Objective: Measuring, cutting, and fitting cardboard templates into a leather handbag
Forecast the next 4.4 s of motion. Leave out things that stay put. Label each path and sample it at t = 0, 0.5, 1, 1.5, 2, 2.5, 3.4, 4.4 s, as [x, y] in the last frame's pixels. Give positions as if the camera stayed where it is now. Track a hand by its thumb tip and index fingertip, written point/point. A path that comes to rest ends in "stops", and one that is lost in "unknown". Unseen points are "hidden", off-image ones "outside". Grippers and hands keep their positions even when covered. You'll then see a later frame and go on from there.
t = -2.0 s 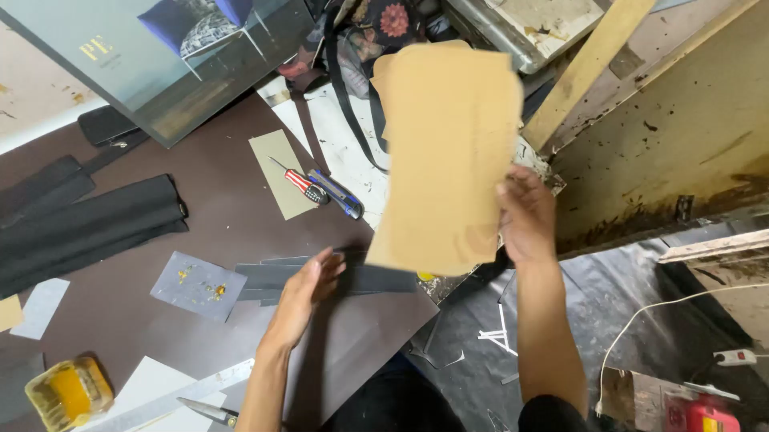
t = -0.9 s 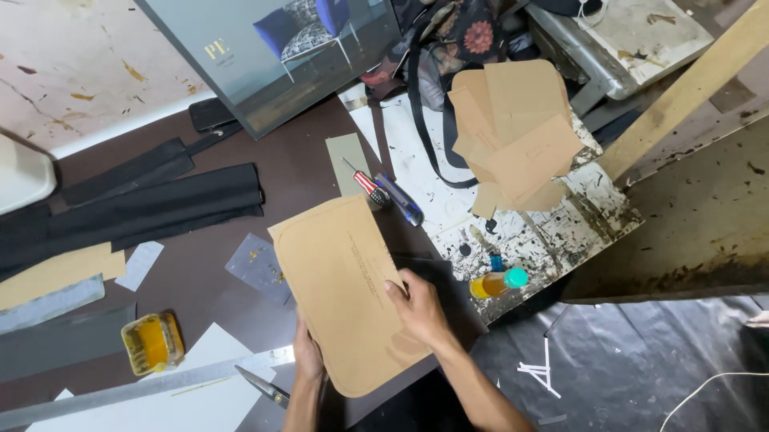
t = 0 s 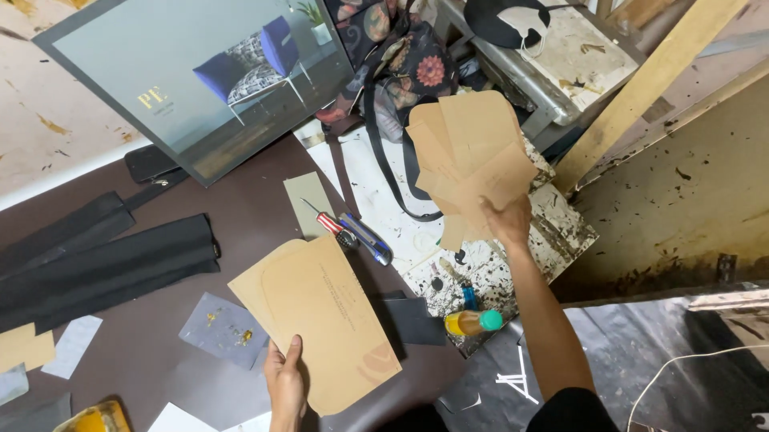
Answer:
stack of tan cardboard templates: [322, 322] [317, 284] [320, 291] [325, 288] [335, 280] [335, 282] [320, 297] [319, 302]
pinkish rectangular cardboard template: [495, 190] [494, 187] [503, 186] [498, 200] [427, 204] [342, 290] [331, 303] [329, 305]
left hand: [296, 339]/[290, 320] [300, 305]/[296, 288] [302, 311]/[298, 294] [305, 307]/[303, 293] [309, 294]/[312, 283] [324, 299]/[322, 288] [308, 307]/[303, 294] [319, 313]/[307, 299]
right hand: [479, 196]/[525, 196] [497, 195]/[524, 208] [513, 198]/[522, 197] [514, 210]/[516, 212] [450, 201]/[446, 199] [445, 216]/[463, 187] [474, 157]/[476, 162] [472, 181]/[496, 174]

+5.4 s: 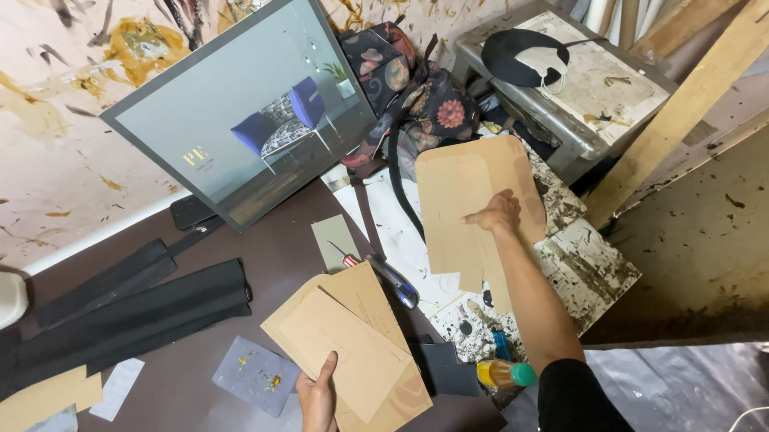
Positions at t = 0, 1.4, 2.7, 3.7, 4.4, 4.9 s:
stack of tan cardboard templates: [350, 348] [346, 344] [320, 329] [327, 333] [343, 330] [330, 332]
large rounded cardboard template with logo: [511, 186] [480, 201] [374, 285] [378, 285] [391, 279] [384, 282]
narrow stepped cardboard templates: hidden hidden [487, 218] [486, 219] [323, 344] [306, 353]
left hand: [332, 355]/[327, 344] [328, 352]/[321, 340] [291, 362]/[261, 344] [300, 358]/[288, 356] [307, 368]/[299, 348] [313, 357]/[296, 345]
right hand: [460, 220]/[507, 197] [524, 224]/[552, 218] [529, 218]/[545, 220] [470, 287]/[466, 292] [425, 374]/[437, 380] [515, 255]/[555, 245]

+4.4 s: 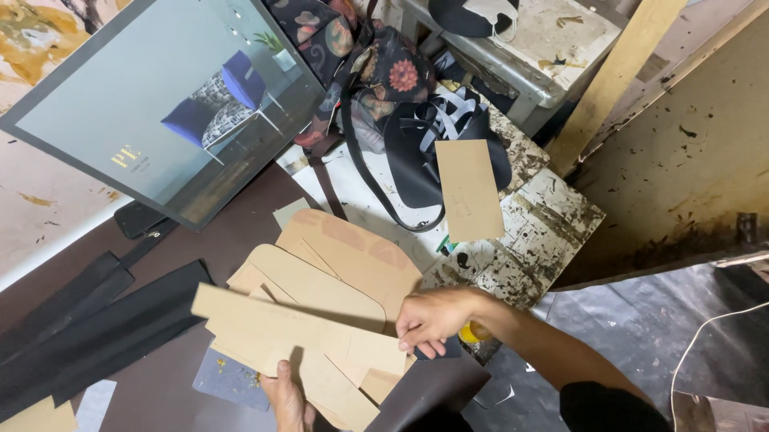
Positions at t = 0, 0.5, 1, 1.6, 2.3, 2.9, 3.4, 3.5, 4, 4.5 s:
stack of tan cardboard templates: [318, 318] [304, 322] [314, 325] [283, 336] [321, 291] [463, 143] [419, 180] stops
large rounded cardboard template with logo: [354, 262] [348, 265] [337, 256] [326, 274] [389, 228] [499, 122] [444, 164] [444, 164] hidden hidden
narrow stepped cardboard templates: [298, 336] [283, 347] [297, 341] [169, 348] [179, 260] hidden hidden hidden hidden hidden
small rectangular cardboard template: [470, 191] [469, 192] [390, 218] [274, 375] [323, 346] hidden hidden hidden hidden hidden
bunch of black leather strips: [426, 339] [426, 339] [426, 339] [426, 339] [426, 339] [426, 339] [426, 339] [426, 339] [359, 346] [386, 334]
left hand: [284, 363]/[276, 343] [289, 351]/[271, 341] [272, 368]/[289, 368] [263, 385]/[242, 370] [277, 379]/[258, 358] outside/[261, 416] outside outside outside outside
right hand: [402, 351]/[415, 354] [481, 217]/[520, 201] [436, 250]/[433, 238] [391, 343]/[400, 331] [381, 348]/[377, 334] [487, 180]/[505, 174] [468, 206]/[484, 182] [393, 284]/[394, 261] [355, 373]/[347, 342] [375, 368]/[392, 334]

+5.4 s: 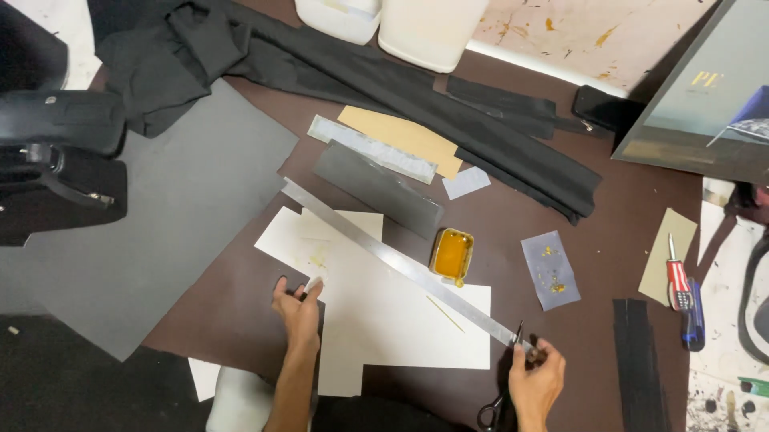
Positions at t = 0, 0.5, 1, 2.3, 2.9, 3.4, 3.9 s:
long tan cardboard template: [402, 138] [402, 140] [397, 134] [466, 88] [396, 274] [426, 293] [433, 297]
left hand: [317, 283]/[284, 280] [305, 274]/[291, 263] [306, 276]/[293, 266] [301, 274]/[290, 263] [354, 280]/[345, 256] [373, 304]/[365, 271] [351, 308]/[333, 266]
right hand: [519, 348]/[541, 343] [435, 173]/[464, 154] [450, 175]/[438, 149] [499, 161]/[492, 157] [503, 322]/[535, 300] [505, 332]/[506, 315] [512, 338]/[541, 312]

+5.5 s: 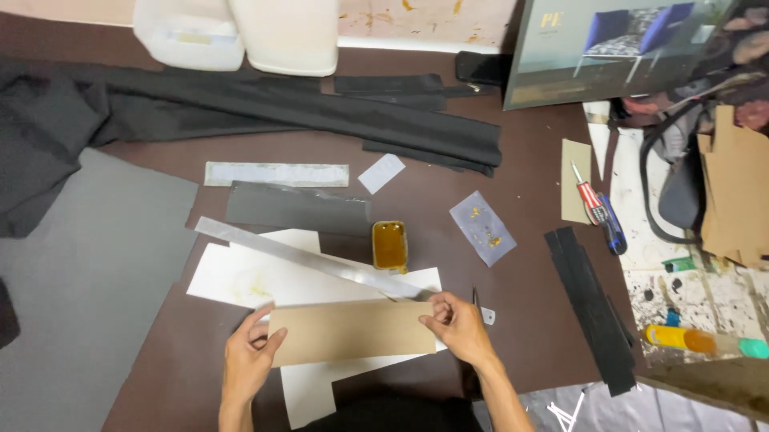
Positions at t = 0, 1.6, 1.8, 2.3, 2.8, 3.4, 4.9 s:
long tan cardboard template: [351, 331] [356, 337] [352, 329] [336, 332] [338, 333] [331, 339] [360, 332]
long black fabric: [246, 106] [264, 123] [253, 125] [261, 112] stops
large gray sheet: [90, 294] [90, 294] [90, 294] [90, 294] [101, 319] [19, 362] outside
left hand: [282, 331]/[273, 305] [278, 332]/[277, 329] [275, 323]/[276, 324] [272, 322]/[271, 327] [138, 343]/[157, 335] outside/[7, 288] [71, 331]/[58, 309]
right hand: [422, 318]/[429, 309] [444, 173]/[430, 158] [440, 182]/[429, 167] [447, 150]/[436, 140] [378, 231]/[374, 212] [367, 321]/[355, 311] [378, 378]/[361, 311]

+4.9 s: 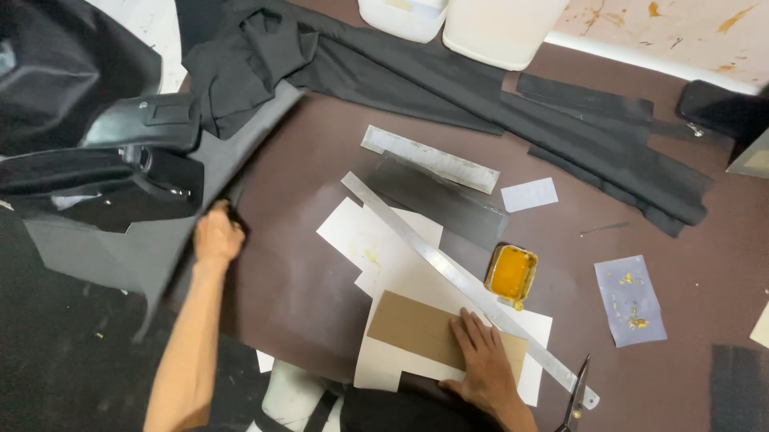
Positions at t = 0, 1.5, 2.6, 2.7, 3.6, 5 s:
long tan cardboard template: [442, 336] [419, 359] [433, 335] [430, 334] [436, 329] [341, 226]
large gray sheet: [180, 210] [235, 217] stops
black leather handbag: [106, 170] [106, 170] [106, 170] [106, 170] [179, 206] [347, 275]
left hand: [230, 225]/[227, 204] [339, 303]/[340, 302] [331, 237]/[310, 217] [239, 213]/[198, 199] [174, 197]/[146, 205] [246, 252]/[235, 235]
right hand: [442, 388]/[453, 318] [432, 390]/[435, 384] [470, 374]/[480, 378] [472, 377]/[477, 366] [478, 369]/[483, 363] [413, 234]/[408, 219]

